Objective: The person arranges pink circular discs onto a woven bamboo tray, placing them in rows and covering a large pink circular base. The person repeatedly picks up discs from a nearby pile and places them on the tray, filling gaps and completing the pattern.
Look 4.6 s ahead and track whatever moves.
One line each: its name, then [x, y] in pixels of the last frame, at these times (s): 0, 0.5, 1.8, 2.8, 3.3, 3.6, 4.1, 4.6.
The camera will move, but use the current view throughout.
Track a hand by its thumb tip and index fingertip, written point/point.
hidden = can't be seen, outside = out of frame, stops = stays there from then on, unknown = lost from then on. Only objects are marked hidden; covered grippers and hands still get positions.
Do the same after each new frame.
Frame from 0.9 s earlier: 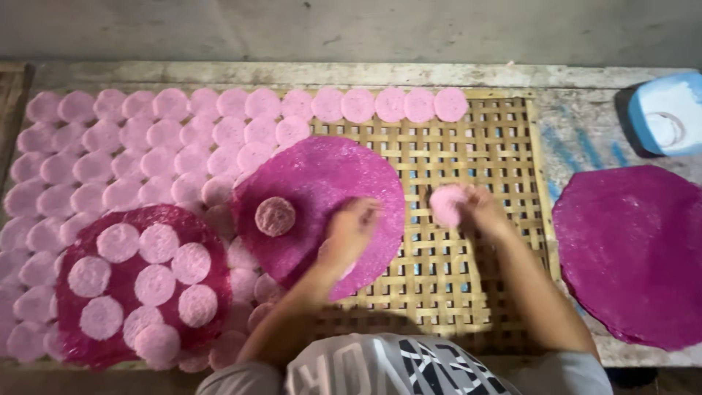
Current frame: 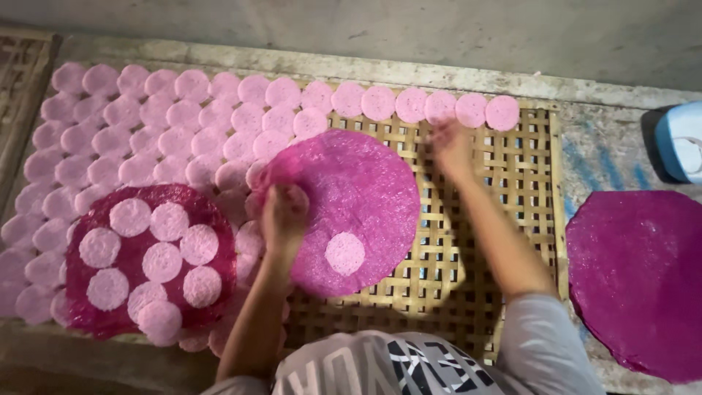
round magenta plastic sheet: [342, 211] [357, 211] [352, 186] [306, 208] [308, 223] [396, 256] [533, 308] hidden
pink disc: [292, 201] [366, 193] [538, 127] stops
pink disc: [344, 253] [344, 253] [362, 224] [375, 117] [356, 134] stops
pink disc: [169, 222] [169, 222] [169, 222] [169, 222] [169, 222] [169, 222] [169, 222] [217, 211]
left hand: [294, 193]/[295, 198] [321, 210]/[299, 181] [326, 221]/[328, 215] [246, 241]/[247, 231] [341, 228]/[350, 207] [285, 252]/[288, 228] [147, 268]/[137, 256] [227, 210]/[214, 205]
right hand: [435, 133]/[431, 125] [378, 188]/[373, 182] [369, 224]/[366, 213] [382, 118]/[388, 103] [370, 215]/[361, 181] unknown

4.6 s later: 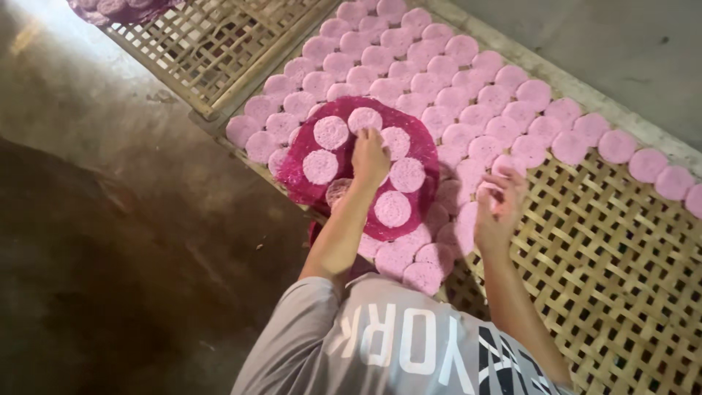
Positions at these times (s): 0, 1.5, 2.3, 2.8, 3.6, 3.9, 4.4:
pink disc: [393, 143] [566, 150] [582, 145] stops
pink disc: [364, 121] [404, 118] [531, 175] [551, 165] stops
pink disc: [407, 174] [407, 174] [407, 174] [407, 174] [506, 192] [514, 190] [510, 185]
pink disc: [393, 208] [393, 208] [393, 208] [393, 208] [393, 208] [401, 201] [481, 223]
left hand: [385, 148]/[377, 138] [384, 127]/[384, 125] [503, 174]/[508, 163] [379, 164]/[378, 148] [387, 199]/[391, 176] [380, 194]/[378, 185] [415, 189]/[411, 170]
right hand: [485, 191]/[488, 180] [541, 160]/[558, 149] [518, 186]/[532, 172] [503, 197]/[515, 185] [506, 195]/[515, 183] [503, 195]/[521, 183] [474, 220]/[473, 211]

